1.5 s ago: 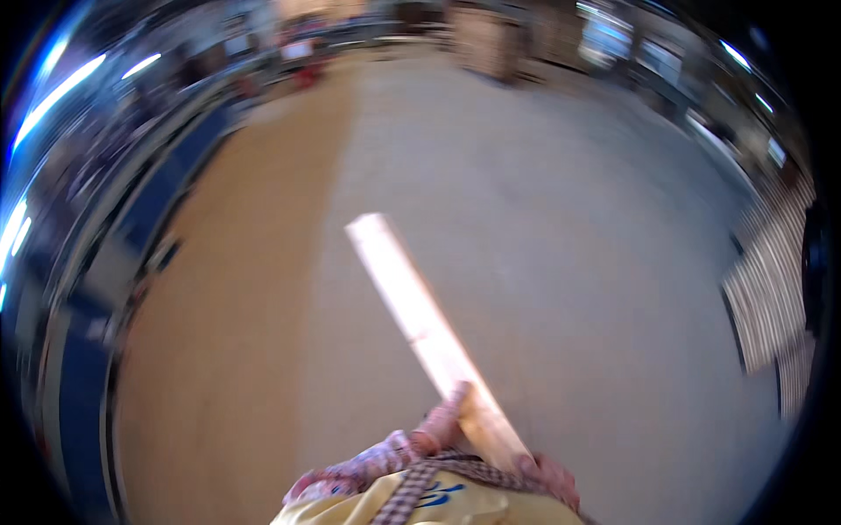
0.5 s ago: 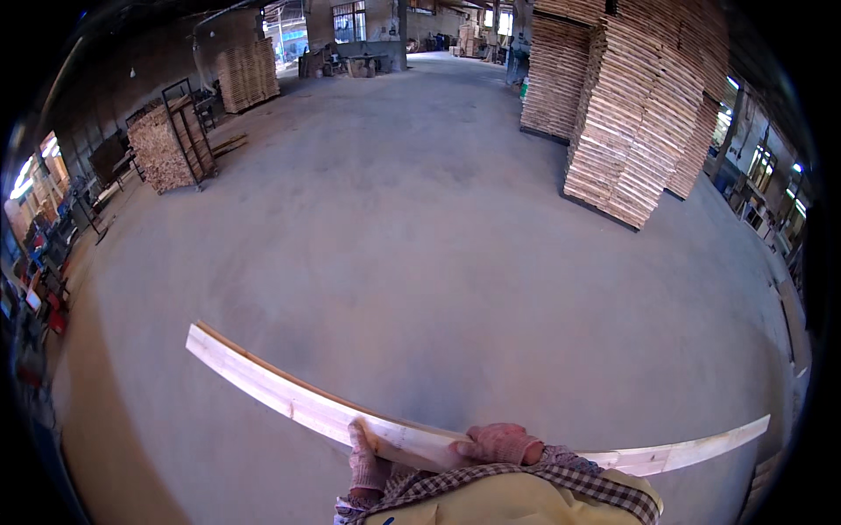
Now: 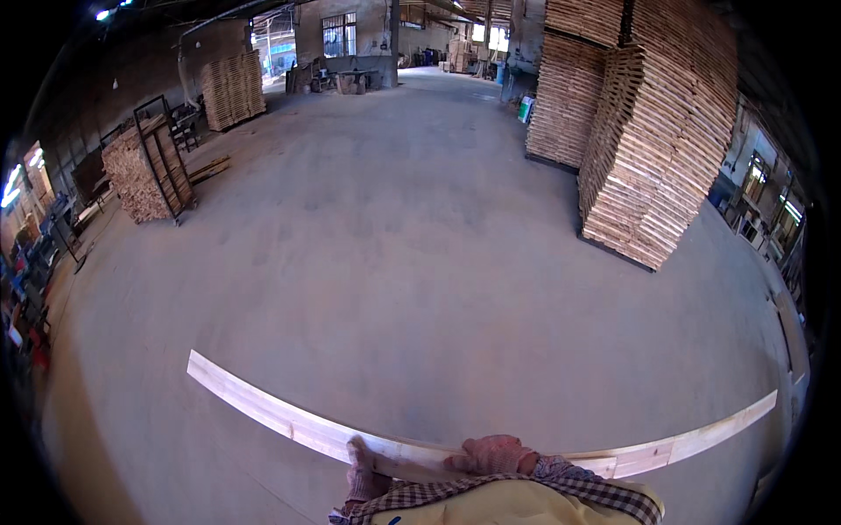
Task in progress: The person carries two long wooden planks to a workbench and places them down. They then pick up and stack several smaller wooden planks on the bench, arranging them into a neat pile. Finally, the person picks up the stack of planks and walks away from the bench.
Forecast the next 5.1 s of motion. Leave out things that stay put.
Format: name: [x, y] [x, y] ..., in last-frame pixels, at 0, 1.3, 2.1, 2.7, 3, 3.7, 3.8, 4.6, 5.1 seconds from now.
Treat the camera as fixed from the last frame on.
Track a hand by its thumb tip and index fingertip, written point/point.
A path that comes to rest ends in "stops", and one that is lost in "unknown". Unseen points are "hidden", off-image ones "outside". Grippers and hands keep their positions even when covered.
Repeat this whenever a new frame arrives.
long pale wooden planks: [453, 462] [345, 196] [324, 146] [324, 125] [327, 120] [326, 107] [326, 104] [326, 97] [333, 91]
left hand: [350, 439]/[373, 445] [306, 197]/[317, 207] [294, 148]/[302, 158] [301, 126]/[306, 134] [305, 121]/[311, 130] [311, 106]/[314, 113] [311, 103]/[314, 110] [315, 94]/[318, 99] [322, 90]/[325, 95]
right hand: [449, 462]/[472, 459] [342, 178]/[357, 190] [322, 138]/[333, 145] [321, 117]/[329, 125] [325, 113]/[333, 120] [325, 101]/[331, 108] [326, 99]/[332, 104] [328, 95]/[332, 99] [334, 87]/[338, 91]

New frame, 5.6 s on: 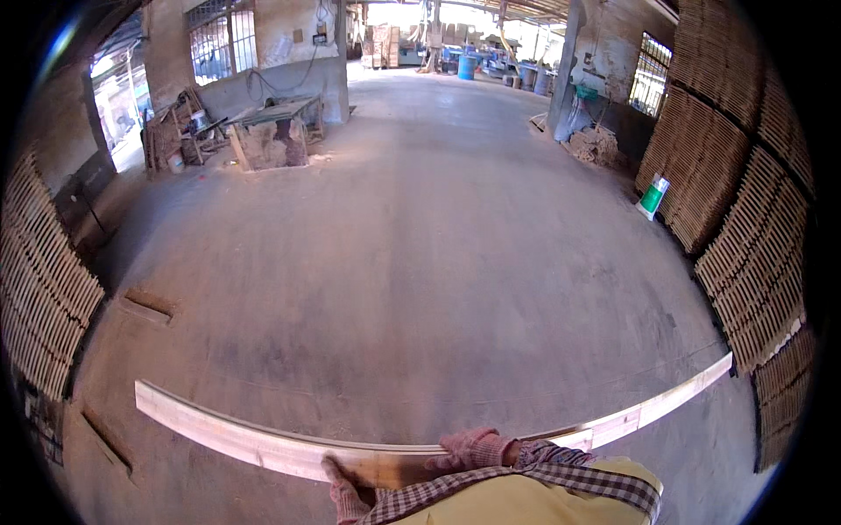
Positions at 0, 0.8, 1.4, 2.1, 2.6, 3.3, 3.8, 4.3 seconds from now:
long pale wooden planks: [420, 463] [324, 264] [292, 195] [277, 153] [268, 135] [264, 115] [259, 113] [271, 120]
left hand: [322, 458]/[344, 457] [264, 259]/[281, 270] [252, 189]/[262, 200] [245, 155]/[253, 165] [247, 133]/[253, 143] [255, 117]/[254, 124] [239, 118]/[238, 110] [233, 130]/[236, 128]
right hand: [430, 464]/[445, 449] [331, 259]/[344, 261] [292, 188]/[299, 196] [280, 146]/[283, 153] [271, 130]/[274, 136] [271, 108]/[276, 110] [272, 115]/[276, 112] [270, 116]/[273, 111]

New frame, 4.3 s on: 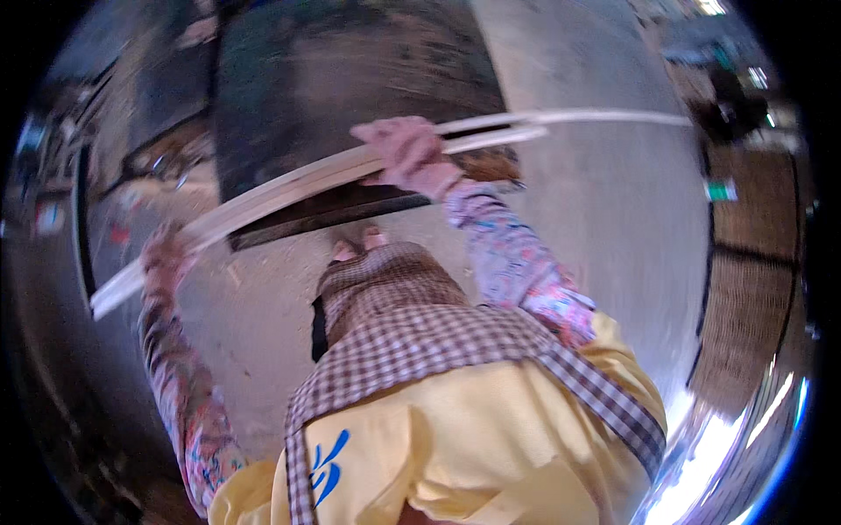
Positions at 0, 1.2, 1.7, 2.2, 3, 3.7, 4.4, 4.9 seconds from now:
long pale wooden planks: [355, 164] [304, 186] [289, 203] [326, 194] [280, 207] [248, 200] [260, 173] [272, 155]
left hand: [189, 251]/[181, 226] [221, 246]/[207, 219] [228, 251]/[212, 217] [224, 253]/[216, 221] [252, 212]/[253, 207] [233, 248]/[193, 223] [162, 266]/[149, 259] [160, 265]/[135, 255]
right hand: [372, 172]/[364, 135] [486, 153]/[474, 120] [357, 216]/[332, 151] [353, 184]/[344, 169] [362, 203]/[349, 169] [363, 192]/[355, 148] [372, 183]/[366, 140] [364, 169]/[362, 129]

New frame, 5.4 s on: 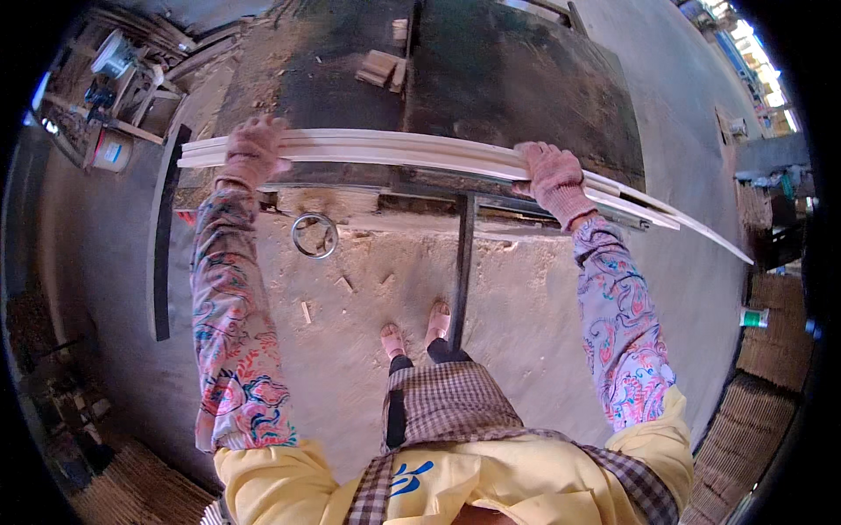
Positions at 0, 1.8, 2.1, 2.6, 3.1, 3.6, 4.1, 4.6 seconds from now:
long pale wooden planks: [447, 154] [466, 151] [458, 163] [451, 171] [460, 150] [467, 133] [468, 127] [484, 121]
dark sliding saw tabletop: [519, 92] [528, 84] [517, 84] [517, 84] [526, 77] [537, 80] [550, 81] [550, 77]
left hand: [282, 166]/[285, 126] [274, 157]/[267, 130] [346, 112]/[338, 109] [314, 71]/[309, 76] [285, 156]/[282, 121] [301, 136]/[300, 98] [306, 129]/[301, 95] [306, 131]/[305, 100]
right hand: [520, 189]/[526, 150] [549, 193]/[563, 159] [552, 199]/[564, 165] [553, 199]/[560, 168] [552, 192]/[563, 158] [559, 182]/[574, 150] [564, 177]/[580, 148] [563, 167]/[581, 145]

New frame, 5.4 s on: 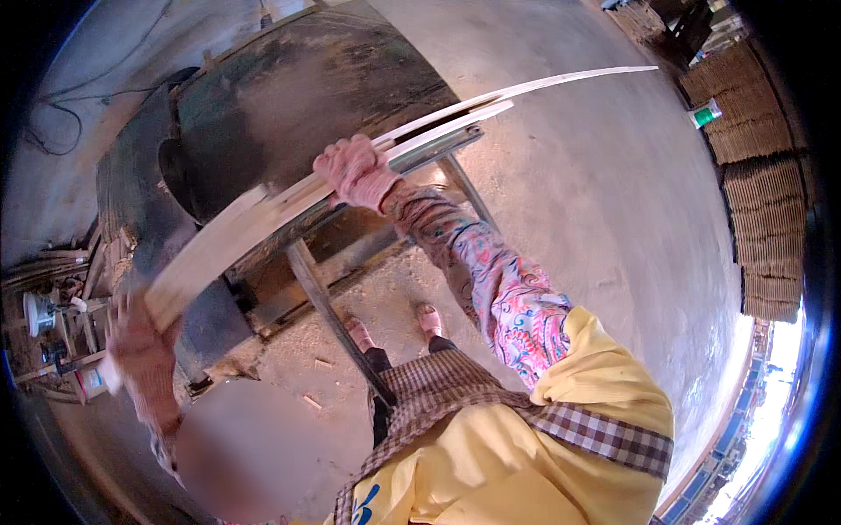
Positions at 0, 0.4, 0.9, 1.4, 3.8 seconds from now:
long pale wooden planks: [388, 147] [464, 180] [465, 195] [403, 223] [436, 193]
bundle of short cut planks: [191, 269] [408, 129] [458, 146] stops
dark sliding saw tabletop: [315, 112] [374, 111] stops
left hand: [172, 321]/[143, 284] [399, 149]/[397, 98] [347, 291]/[332, 232] [277, 317]/[259, 276] [408, 66]/[418, 47]
right hand: [333, 200]/[331, 168] [371, 270]/[366, 231] [379, 258]/[377, 232] [452, 240]/[428, 182] [460, 193]/[460, 180]

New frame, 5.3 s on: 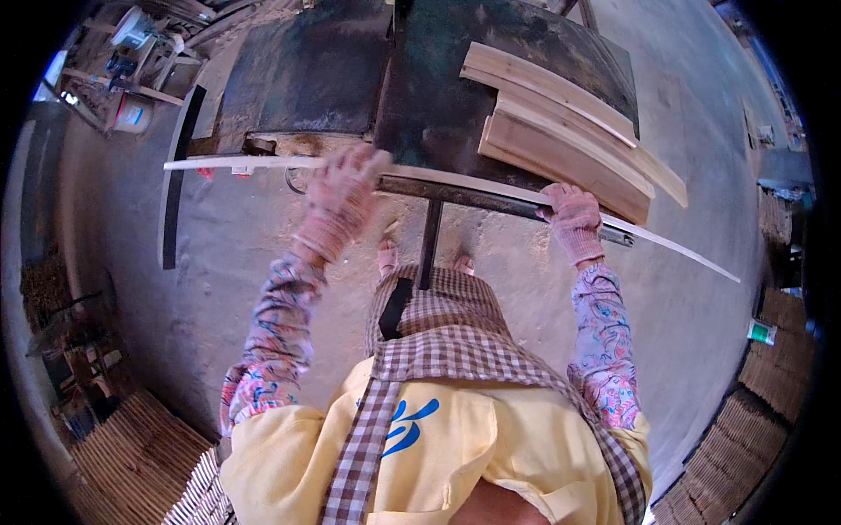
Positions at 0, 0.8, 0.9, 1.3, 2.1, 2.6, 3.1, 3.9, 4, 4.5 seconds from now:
long pale wooden planks: [460, 181] [477, 115] [486, 106] [580, 142] [576, 248] [543, 271] [416, 264] [418, 254] [424, 245] [426, 229]
bundle of short cut planks: [568, 160] [576, 130] [582, 127] [579, 126] [560, 200] [537, 258] [537, 258] [536, 252] [538, 245] [534, 222]
pair of uneven-length wooden planks: [565, 102] [578, 94] [585, 94] [584, 115] [600, 227] [516, 299] [516, 299] [518, 273] [522, 267] [518, 259]
dark sliding saw tabletop: [499, 102] [520, 72] [526, 70] [523, 82] [552, 168] [472, 237] [472, 237] [471, 225] [477, 217] [480, 208]
left hand: [383, 204]/[387, 159] [416, 346]/[409, 326] [415, 345]/[404, 326] [419, 345]/[408, 329] [507, 235]/[522, 210] [502, 281]/[514, 264] [488, 291]/[500, 288] [477, 277]/[473, 278] [478, 274]/[474, 266] [482, 285]/[479, 270]
right hand: [541, 214]/[548, 193] [544, 155]/[555, 141] [547, 148]/[560, 133] [544, 134]/[552, 122] [525, 219]/[528, 219] [647, 326]/[648, 323] [528, 314]/[531, 308] [522, 299]/[525, 282] [522, 288]/[527, 273] [517, 257]/[526, 244]

